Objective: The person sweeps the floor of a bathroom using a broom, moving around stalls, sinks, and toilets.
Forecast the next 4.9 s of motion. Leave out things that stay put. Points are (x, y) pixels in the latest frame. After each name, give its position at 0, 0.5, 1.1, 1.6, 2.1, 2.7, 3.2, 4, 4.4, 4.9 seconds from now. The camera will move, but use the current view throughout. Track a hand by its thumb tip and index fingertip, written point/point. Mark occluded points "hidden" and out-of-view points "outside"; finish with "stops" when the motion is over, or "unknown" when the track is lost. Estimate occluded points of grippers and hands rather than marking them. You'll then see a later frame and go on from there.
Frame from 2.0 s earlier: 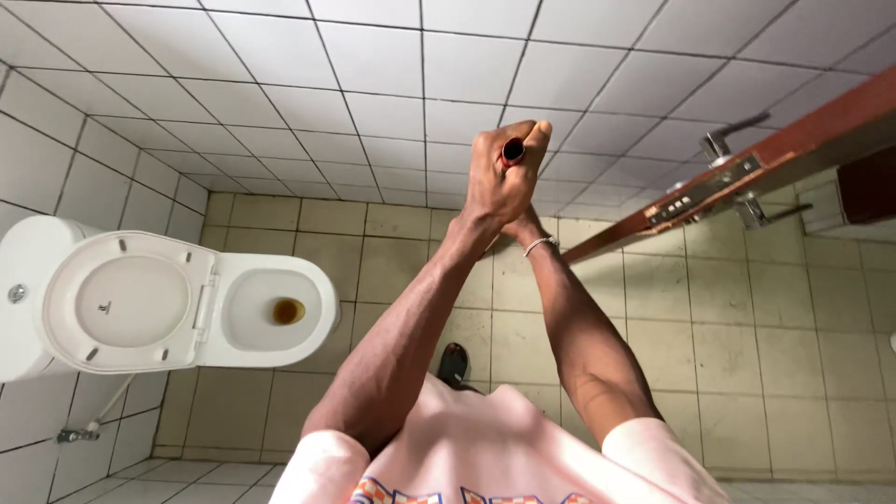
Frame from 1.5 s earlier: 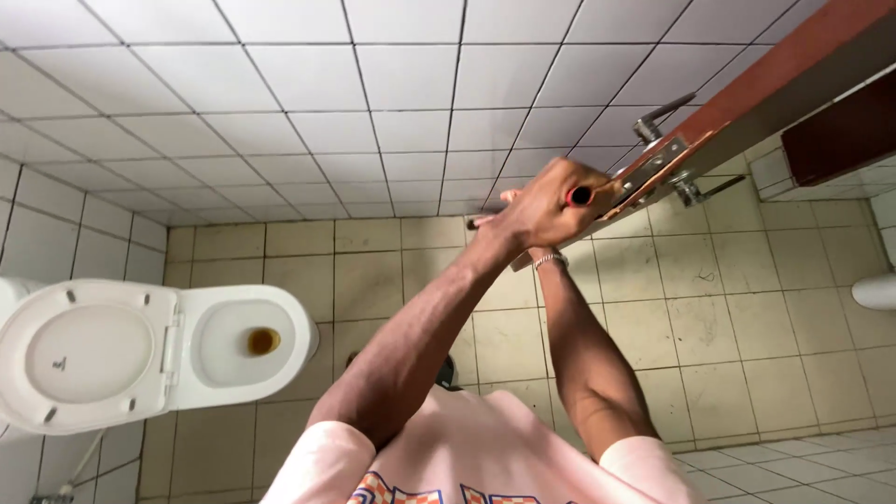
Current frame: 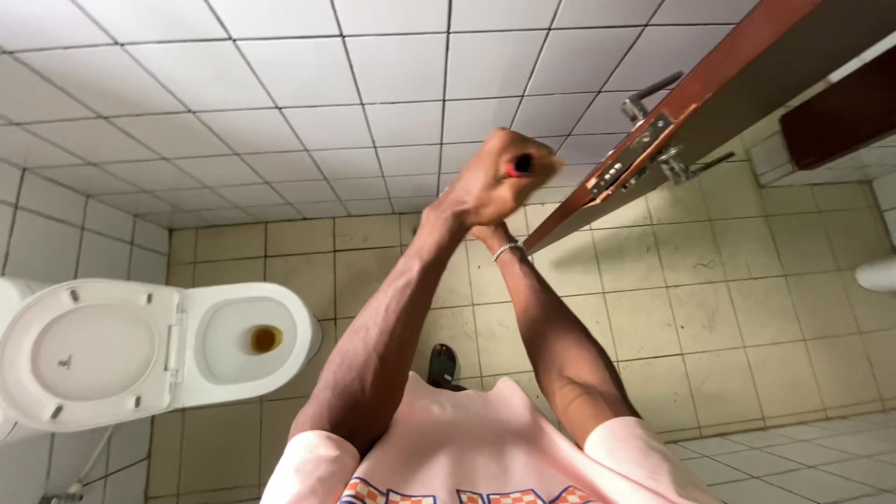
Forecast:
broom with red handle: (501, 199) (492, 197) (542, 194) (498, 202) (483, 247) (445, 298) (526, 346) (653, 376) (668, 380) (785, 424)
left hand: (542, 174)/(518, 185) (581, 181)/(557, 190) (597, 175)/(564, 186) (553, 124)/(521, 160) (517, 190)/(488, 217) (477, 334)/(442, 348) (603, 337)/(545, 352) (817, 411)/(734, 421) (875, 433)/(781, 436) outside
right hand: (454, 194)/(458, 183) (453, 190)/(449, 194) (509, 188)/(515, 177) (479, 203)/(485, 213) (470, 249)/(484, 231) (401, 288)/(408, 286) (512, 305)/(515, 301) (635, 315)/(613, 312) (634, 325)/(612, 320) (705, 375)/(699, 360)

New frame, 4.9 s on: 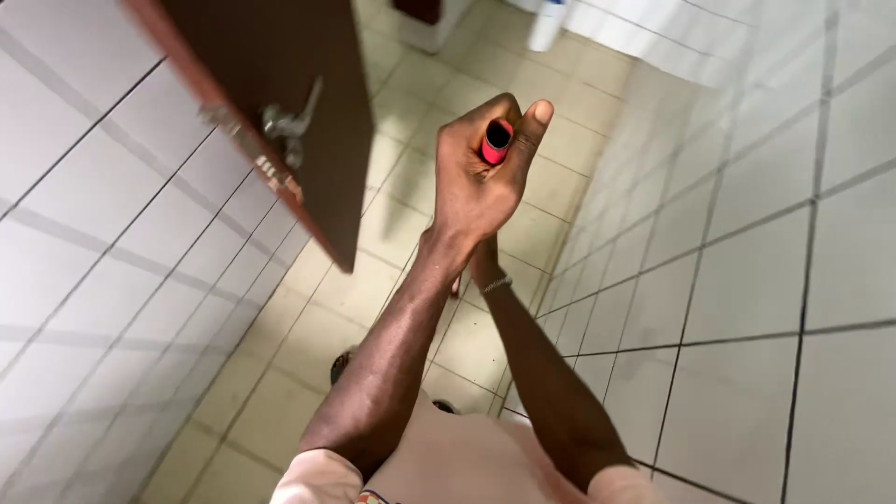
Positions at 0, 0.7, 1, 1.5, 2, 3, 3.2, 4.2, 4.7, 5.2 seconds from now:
broom with red handle: (480, 203) (443, 218) (451, 285) (428, 230) (446, 279) (469, 196) (482, 172) (512, 99) (497, 43) (487, 1)
left hand: (545, 108)/(494, 158) (475, 64)/(438, 107) (524, 164)/(472, 181) (465, 144)/(421, 155) (503, 171)/(457, 177) (507, 61)/(466, 92) (533, 59)/(490, 78) outside outside outside
right hand: (460, 216)/(452, 209) (470, 234)/(472, 238) (470, 305)/(468, 314) (446, 242)/(450, 238) (457, 305)/(459, 306) (479, 220)/(476, 224) (484, 192)/(482, 192) (498, 127)/(504, 124) (491, 89)/(485, 99) (467, 53)/(478, 43)

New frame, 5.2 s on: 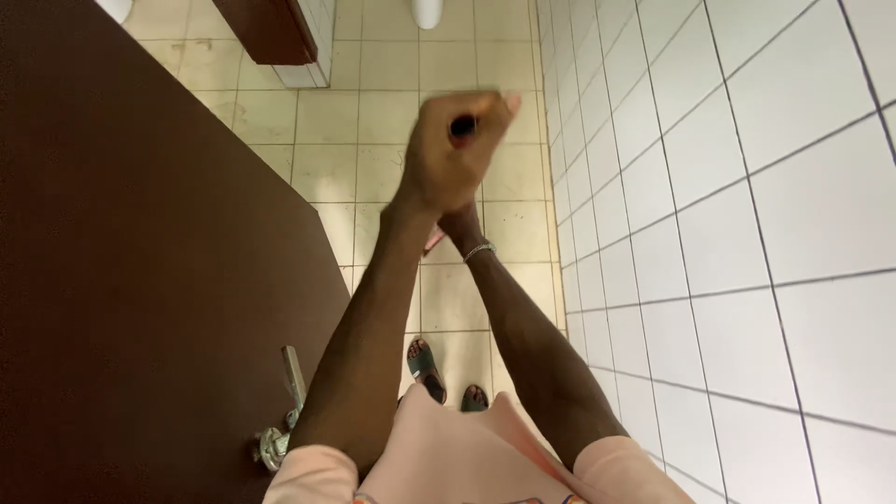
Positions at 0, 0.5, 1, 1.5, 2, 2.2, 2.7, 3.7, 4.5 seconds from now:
broom with red handle: (452, 189) (537, 200) (501, 152) (570, 134) (548, 116) (546, 95) (564, 115) (512, 24) outside
left hand: (511, 95)/(465, 146) (574, 79)/(544, 122) (531, 54)/(500, 97) (674, 20)/(632, 54) outside/(603, 41) outside/(595, 8) (620, 1)/(590, 43) outside outside
right hand: (427, 198)/(432, 180) (521, 205)/(524, 212) (485, 172)/(483, 165) (527, 152)/(531, 136) (508, 138)/(505, 130) (507, 119)/(503, 114) (528, 131)/(527, 127) (471, 70)/(470, 67) (435, 3)/outside

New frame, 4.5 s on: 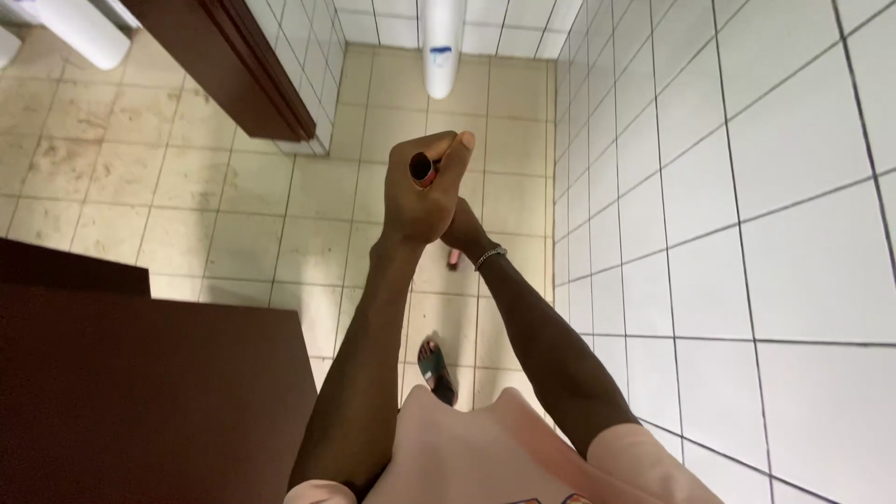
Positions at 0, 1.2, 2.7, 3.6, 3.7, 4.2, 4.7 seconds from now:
broom with red handle: (442, 213) (492, 135) (504, 41) (543, 66) (543, 69) (554, 66) (560, 78)
left hand: (467, 134)/(435, 172) (492, 23)/(482, 72) outside outside outside outside/(593, 1) (597, 19)/(576, 49)
right hand: (432, 208)/(432, 199) (479, 154)/(478, 145) (454, 105)/(450, 91) (499, 119)/(500, 96) (502, 120)/(503, 96) (513, 93)/(517, 72) (520, 97)/(519, 79)

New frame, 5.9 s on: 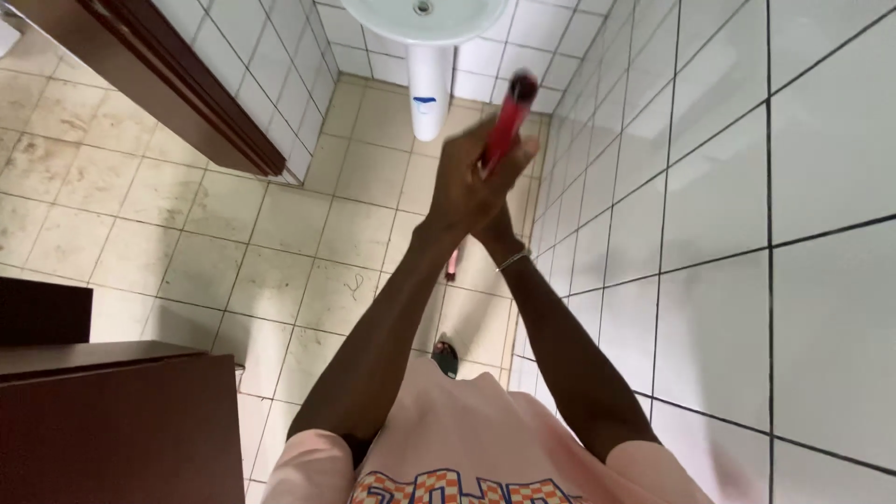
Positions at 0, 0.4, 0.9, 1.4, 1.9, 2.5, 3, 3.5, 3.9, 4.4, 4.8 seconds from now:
broom with red handle: (487, 171) (517, 139) (441, 118) (440, 81) (383, 42) (492, 2) outside outside outside outside outside
left hand: (527, 150)/(513, 160) (557, 59)/(537, 89) (446, 22)/(421, 62) outside outside outside outside outside outside outside outside
right hand: (454, 198)/(460, 180) (494, 153)/(509, 129) (436, 150)/(438, 147) (450, 109)/(449, 107) (384, 80)/(385, 80) (474, 44)/(477, 40) (488, 1)/outside (501, 28)/(498, 28) (466, 26)/(457, 19) (468, 43)/(456, 36) (388, 56)/(386, 49)

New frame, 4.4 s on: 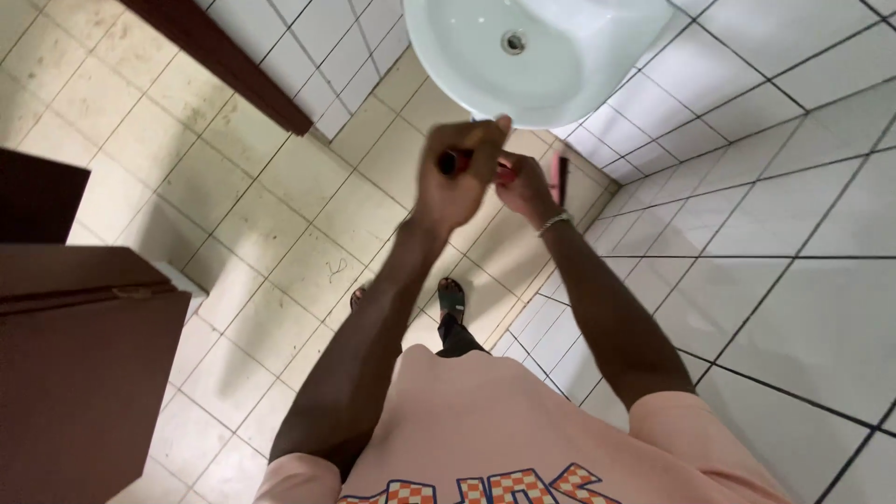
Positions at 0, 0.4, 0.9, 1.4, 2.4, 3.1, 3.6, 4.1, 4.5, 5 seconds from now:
broom with red handle: (501, 172) (374, 173) (408, 153) (253, 164) (199, 49) (220, 16) (247, 38) (151, 106) (185, 142) (129, 155)
left hand: (505, 124)/(493, 164) (340, 79)/(323, 154) (374, 97)/(359, 145) (155, 35)/(150, 113) outside/(39, 15) outside outside/(157, 11) outside outside/(53, 105) outside
right hand: (493, 175)/(483, 160) (370, 178)/(372, 166) (426, 135)/(420, 137) (266, 151)/(272, 130) (242, 73)/(234, 56) (248, 69)/(252, 67) (284, 66)/(268, 72) (199, 135)/(175, 141) (220, 161)/(203, 165) (196, 168)/(176, 165)

